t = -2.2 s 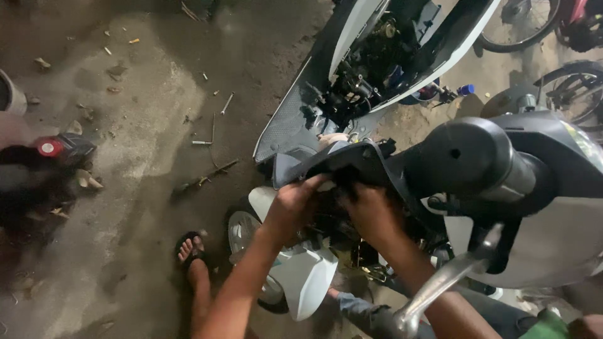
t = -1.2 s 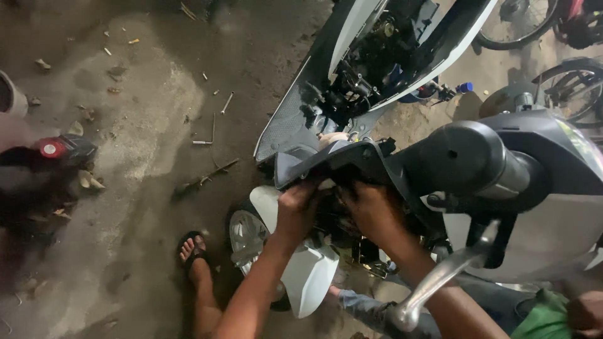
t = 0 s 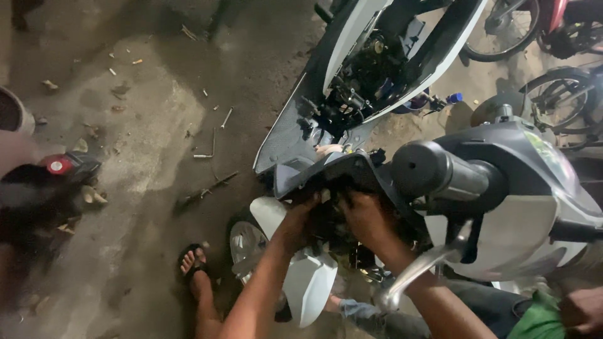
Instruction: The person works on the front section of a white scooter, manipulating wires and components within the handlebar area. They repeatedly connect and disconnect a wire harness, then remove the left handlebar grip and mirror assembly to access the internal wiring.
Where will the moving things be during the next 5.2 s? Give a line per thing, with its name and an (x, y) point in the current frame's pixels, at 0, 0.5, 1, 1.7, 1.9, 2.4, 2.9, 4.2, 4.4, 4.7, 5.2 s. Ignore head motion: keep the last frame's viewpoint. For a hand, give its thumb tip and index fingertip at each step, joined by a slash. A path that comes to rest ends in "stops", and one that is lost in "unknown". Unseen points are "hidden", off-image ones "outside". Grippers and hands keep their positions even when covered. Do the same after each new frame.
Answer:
ignition key with pink plush keychain: (332, 150) (332, 150) (332, 150) (332, 150) (332, 150) (347, 176) (322, 164) (330, 150) stops
left hand: (318, 195)/(327, 192) (319, 194)/(324, 185) (302, 196)/(318, 193) (293, 185)/(290, 186) (334, 144)/(329, 145) (377, 167)/(368, 160) (352, 176)/(347, 174) (385, 154)/(399, 148) (383, 157)/(400, 147) (388, 147)/(400, 145) (394, 146)/(397, 147)
right hand: (340, 200)/(342, 195) (339, 201)/(341, 197) (335, 197)/(337, 189) (322, 214)/(321, 203) (325, 240)/(324, 230) outside outside/(404, 286) (361, 234)/(385, 156) (353, 244)/(378, 160) (350, 244)/(371, 163) (345, 245)/(366, 170)

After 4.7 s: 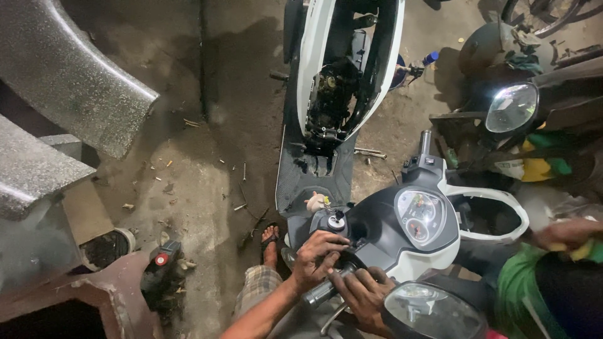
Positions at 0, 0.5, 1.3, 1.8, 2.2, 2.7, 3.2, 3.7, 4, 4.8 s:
left hand: (338, 253)/(344, 247) (340, 253)/(343, 249) (337, 256)/(345, 244) (339, 254)/(348, 245) (341, 257)/(349, 246) (330, 254)/(333, 238) (253, 251)/(268, 247) (321, 243)/(315, 231) (318, 241)/(316, 229) (324, 240)/(321, 236)
right hand: (337, 313)/(331, 268) (334, 314)/(331, 270) (342, 306)/(331, 269) (336, 311)/(335, 268) (340, 319)/(337, 270) (348, 326)/(341, 269) outside/(418, 324) (361, 281)/(352, 266) (326, 245)/(325, 234) (322, 230)/(336, 228)

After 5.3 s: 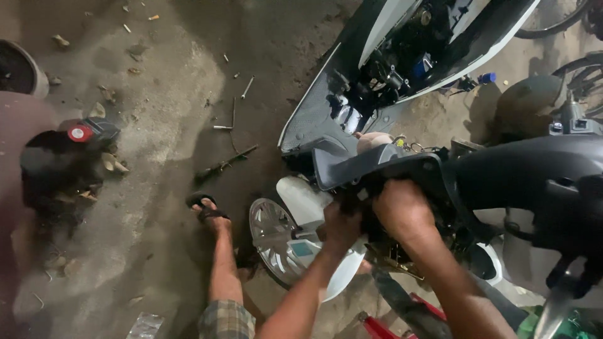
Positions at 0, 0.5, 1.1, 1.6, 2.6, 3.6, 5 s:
wire harness with white connector: (363, 195) (363, 197) (364, 200) (364, 199) (354, 196) (368, 193) (375, 195)
left hand: (360, 203)/(359, 198) (355, 206)/(356, 196) (357, 198)/(359, 186) (357, 191)/(362, 184) (355, 198)/(354, 191) (367, 206)/(368, 194) (375, 193)/(365, 183)
right hand: (386, 203)/(391, 205) (370, 200)/(391, 203) (377, 194)/(389, 200) (376, 203)/(391, 201) (365, 201)/(385, 200) (394, 184)/(392, 190) (343, 268)/(329, 244)

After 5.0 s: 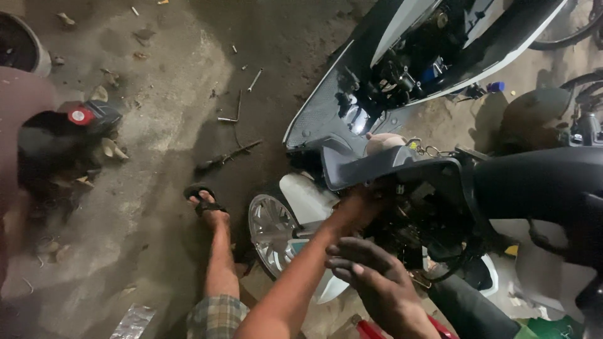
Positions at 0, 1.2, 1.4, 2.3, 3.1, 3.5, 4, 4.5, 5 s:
wire harness with white connector: (386, 195) (398, 194) (397, 194) (395, 196) (397, 196) (394, 196) (391, 196) (382, 208) (381, 202)
left hand: (387, 192)/(376, 182) (385, 200)/(390, 185) (383, 199)/(386, 188) (393, 200)/(397, 187) (395, 202)/(399, 192) (392, 205)/(399, 196) (380, 203)/(378, 198) (375, 207)/(372, 195) (353, 194)/(359, 189)
right hand: (358, 267)/(342, 241) (421, 199)/(430, 190) (416, 199)/(424, 192) (411, 199)/(413, 192) (402, 201)/(411, 191) (408, 202)/(410, 189) (419, 226)/(434, 203) (450, 295)/(458, 277) (448, 303)/(457, 285)

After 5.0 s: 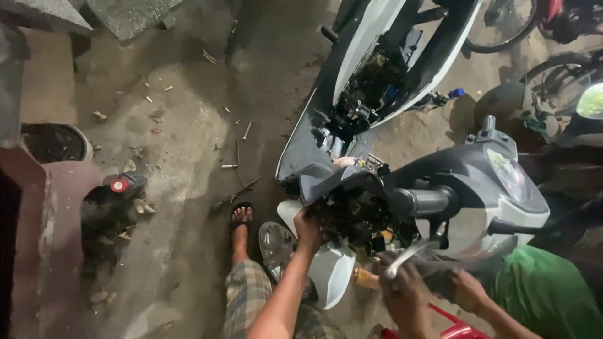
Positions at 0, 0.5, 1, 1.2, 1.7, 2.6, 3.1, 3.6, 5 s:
left hand: (317, 211)/(322, 206) (305, 247)/(308, 240) (270, 273)/(275, 266) (269, 274)/(278, 267) (325, 230)/(321, 222) (333, 202)/(330, 193) (342, 209)/(342, 204) (343, 209)/(343, 200) (324, 205)/(329, 200)
right hand: (384, 275)/(386, 261) (345, 225)/(353, 221) (348, 213)/(354, 202) (344, 213)/(360, 212) (353, 204)/(364, 213) (351, 213)/(360, 208) (346, 208)/(354, 206) (354, 218)/(350, 208) (348, 210)/(349, 209)

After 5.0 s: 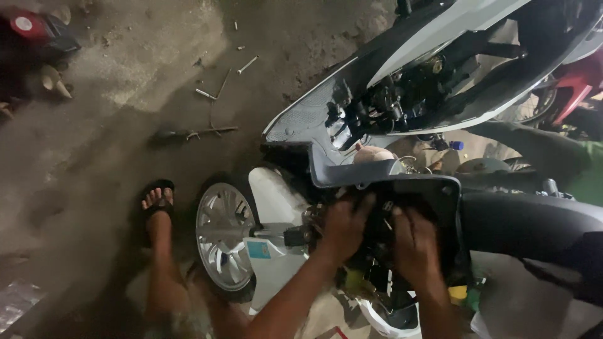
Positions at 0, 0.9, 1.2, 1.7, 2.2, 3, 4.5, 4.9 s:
left hand: (371, 200)/(375, 196) (367, 226)/(364, 217) (366, 226)/(363, 219) (367, 218)/(367, 206) (373, 228)/(374, 218) (372, 216)/(372, 206) (372, 215)/(361, 216) (372, 216)/(358, 216)
right hand: (394, 221)/(392, 219) (397, 222)/(391, 226) (399, 220)/(390, 218) (394, 231)/(394, 216) (397, 218)/(390, 215) (391, 217)/(384, 213) (384, 216)/(377, 212) (384, 218)/(376, 215)

